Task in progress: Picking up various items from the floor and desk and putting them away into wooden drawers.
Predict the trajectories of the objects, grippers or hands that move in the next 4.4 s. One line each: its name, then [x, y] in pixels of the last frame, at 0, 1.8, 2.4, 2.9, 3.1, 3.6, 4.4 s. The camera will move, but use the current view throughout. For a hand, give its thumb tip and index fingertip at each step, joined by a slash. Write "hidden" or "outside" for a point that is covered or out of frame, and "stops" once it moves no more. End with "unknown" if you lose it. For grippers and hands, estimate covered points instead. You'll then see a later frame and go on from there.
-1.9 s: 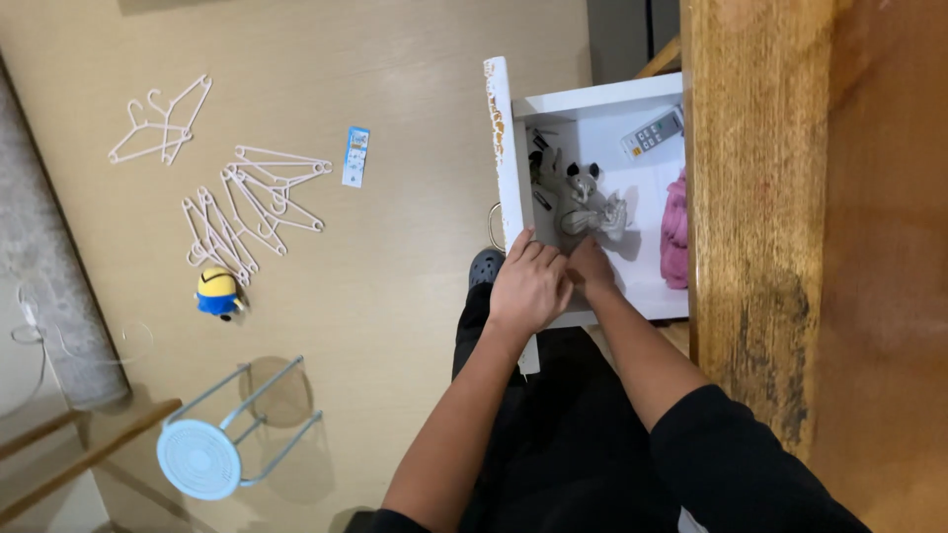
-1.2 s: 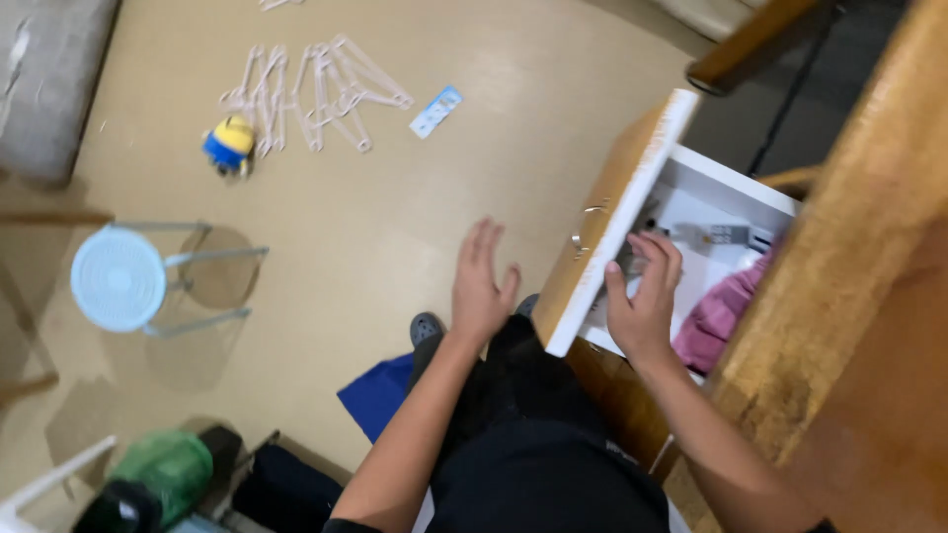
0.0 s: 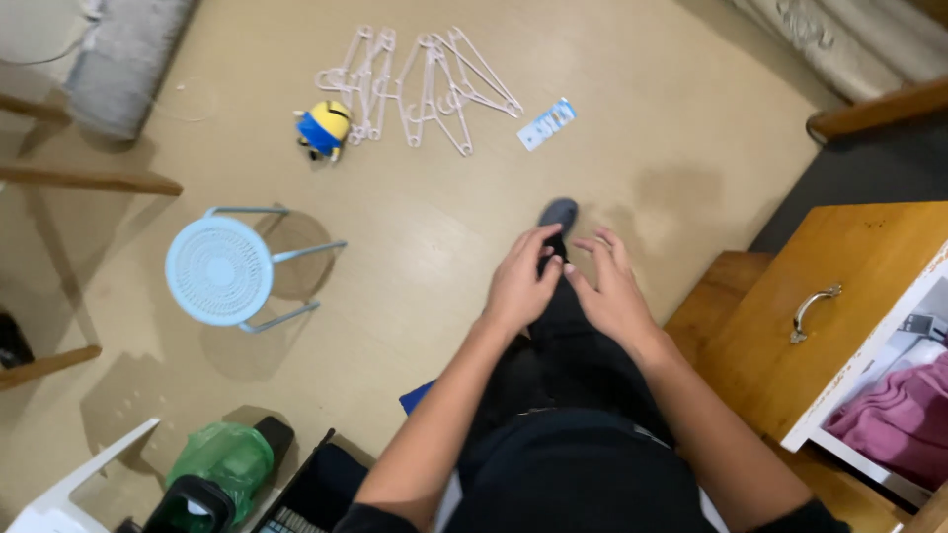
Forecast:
yellow and blue Minion plush: [323, 129] [323, 129] [291, 61] [348, 64] [362, 70] [456, 139] outside
blue and white packet: [547, 123] [530, 60] [501, 81] [491, 106] [477, 126] [516, 162] outside
left hand: [556, 257]/[554, 225] [468, 53]/[464, 21] [337, 106]/[292, 61] [349, 111]/[321, 64] [365, 124]/[348, 79] [476, 183]/[436, 136] outside
right hand: [569, 269]/[578, 241] [550, 39]/[575, 56] [498, 93]/[510, 75] [502, 106]/[500, 106] [492, 131]/[492, 130] [520, 181]/[520, 176] outside

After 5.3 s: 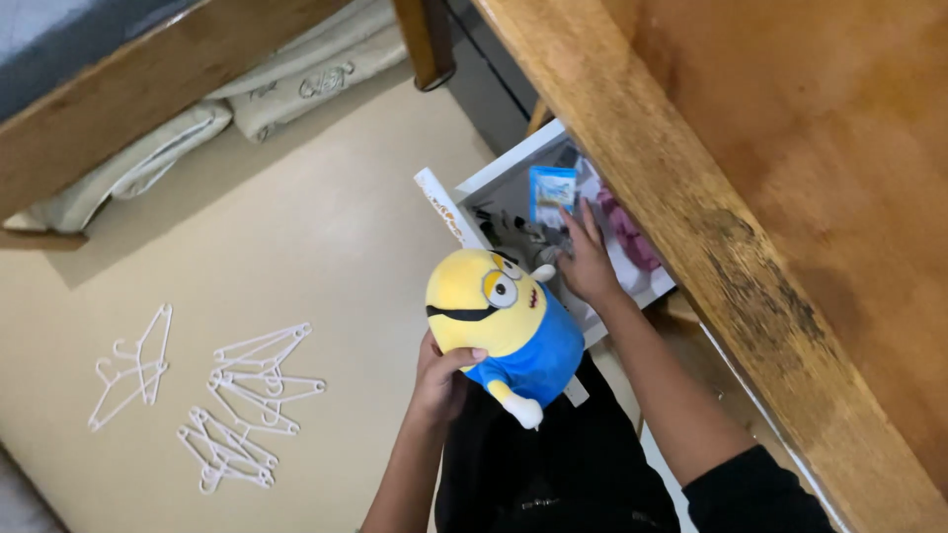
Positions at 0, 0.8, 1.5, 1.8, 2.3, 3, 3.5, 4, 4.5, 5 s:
yellow and blue Minion plush: [504, 323] [593, 243] [584, 244] [563, 240] [633, 310] stops
blue and white packet: [552, 194] [523, 199] [492, 201] stops
left hand: [477, 353]/[478, 313] [558, 235]/[556, 215] [548, 275]/[529, 240] [543, 290]/[515, 264] [405, 446]/[366, 423] outside outside outside outside/[64, 530] [122, 440]/[107, 445]
right hand: [564, 252]/[563, 213] [594, 268]/[617, 253] [598, 290]/[616, 239] [560, 309]/[573, 254] [381, 391]/[380, 366] outside outside outside [91, 500]/[111, 472] [137, 367]/[142, 344]

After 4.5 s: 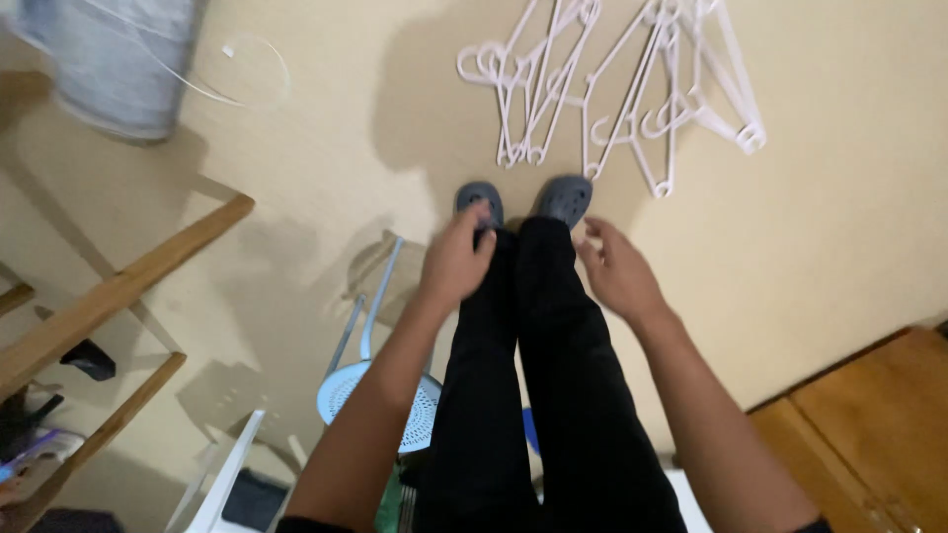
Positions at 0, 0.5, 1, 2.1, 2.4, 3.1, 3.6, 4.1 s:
bunch of pale pink hangers: [563, 81] [563, 81] [515, 118] [539, 135] [634, 182] outside outside outside
left hand: [493, 231]/[485, 201] [505, 129]/[479, 109] [526, 110]/[505, 102] [521, 180]/[525, 178] [527, 231]/[532, 216] outside outside outside
right hand: [580, 239]/[591, 220] [642, 116]/[665, 98] [562, 131]/[574, 101] [605, 144]/[601, 145] [628, 210]/[567, 222] outside outside outside

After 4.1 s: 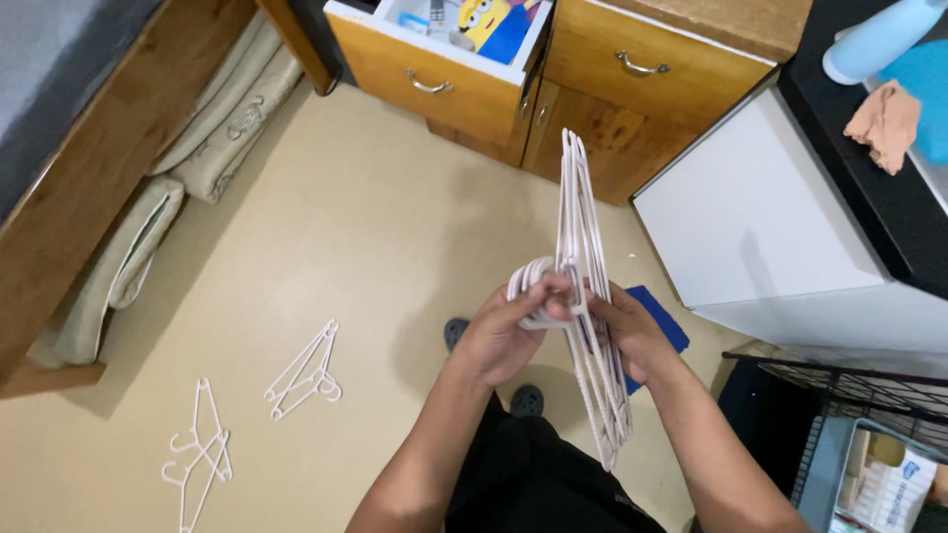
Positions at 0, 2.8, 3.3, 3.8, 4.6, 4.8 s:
wooden drawer with white interior: [437, 59] [437, 59] [437, 21] outside stops
bunch of pale pink hangers: [584, 296] outside outside outside hidden hidden
right hand: [586, 295]/[571, 288] outside outside outside outside [478, 8]/outside

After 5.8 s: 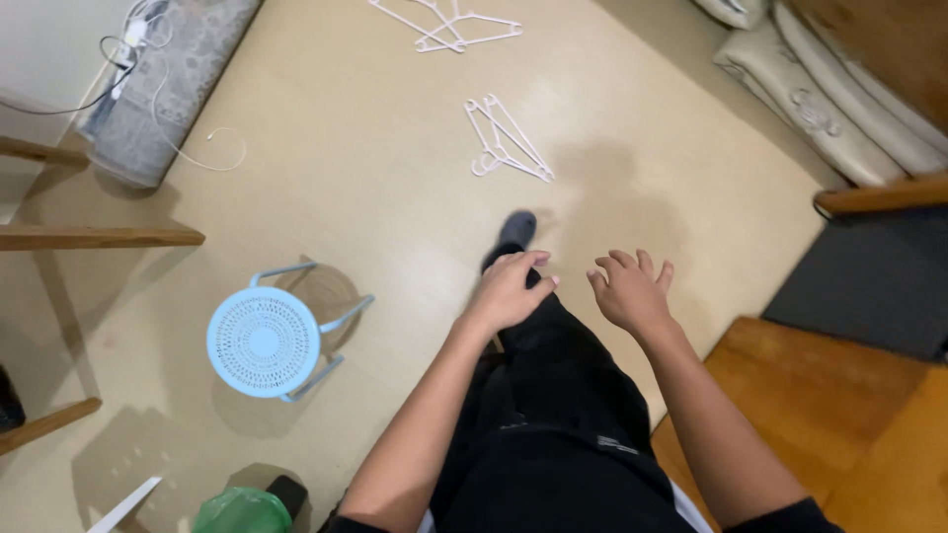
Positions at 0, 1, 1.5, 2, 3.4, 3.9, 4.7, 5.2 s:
pair of pale pink hangers: [505, 139] [505, 139] [505, 139] [505, 139] [500, 89] [553, 78] [563, 193] [457, 315]
pale pink plastic hanger: [418, 21] [418, 21] [418, 21] [418, 21] [414, 20] [417, 14] [517, 98] [451, 248]
pale pink plastic hanger: [468, 30] [468, 30] outside [516, 6] [548, 84] [540, 46] [609, 114] [528, 314]
left hand: [552, 277]/[541, 253] [410, 76]/[404, 59] [428, 32]/[425, 14] [451, 31]/[447, 11] [457, 64]/[458, 29] [452, 61]/[462, 27] [555, 146]/[554, 135] [447, 285]/[470, 282]
right hand: [592, 274]/[601, 263] [516, 99]/[529, 108] [537, 11]/[551, 10] [518, 36]/[528, 19] [539, 90]/[537, 89] [559, 73]/[568, 72] [571, 174]/[565, 169] [472, 336]/[462, 315]

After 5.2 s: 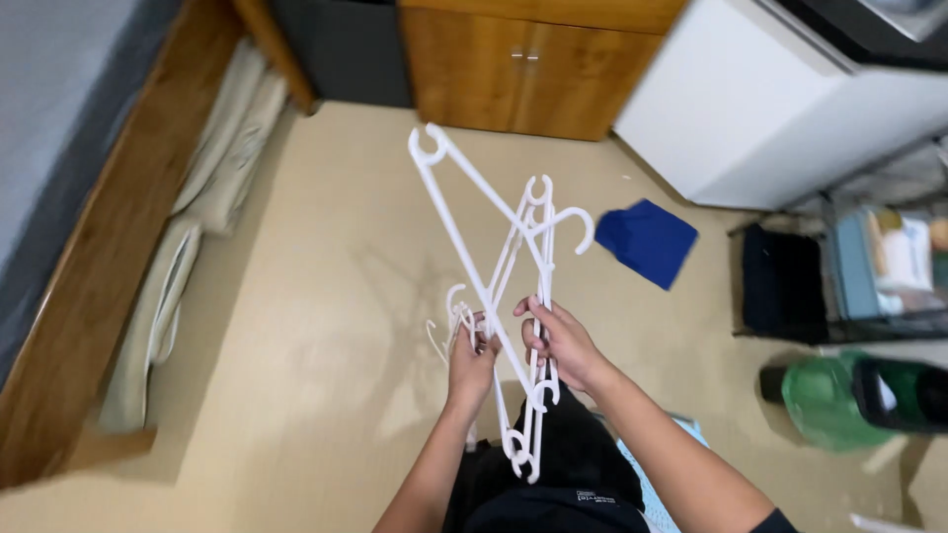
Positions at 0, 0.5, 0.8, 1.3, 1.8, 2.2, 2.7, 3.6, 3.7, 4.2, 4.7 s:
pair of pale pink hangers: [521, 318] [879, 264] outside [883, 21] outside outside outside outside outside outside outside
pale pink plastic hanger: [462, 348] [547, 268] [561, 246] [602, 126] outside outside outside outside outside outside outside
pale pink plastic hanger: [496, 259] [688, 283] [849, 263] [684, 240] [684, 48] outside outside outside outside outside outside
left hand: [498, 338]/[486, 317] [617, 302]/[620, 278] [623, 288]/[627, 272] [632, 203]/[672, 186] [661, 100]/[666, 82] outside outside outside outside outside outside
right hand: [535, 301]/[520, 317] [713, 320]/[702, 317] [833, 267]/[817, 254] [677, 227]/[663, 230] [682, 33]/[662, 48] outside outside outside outside outside outside

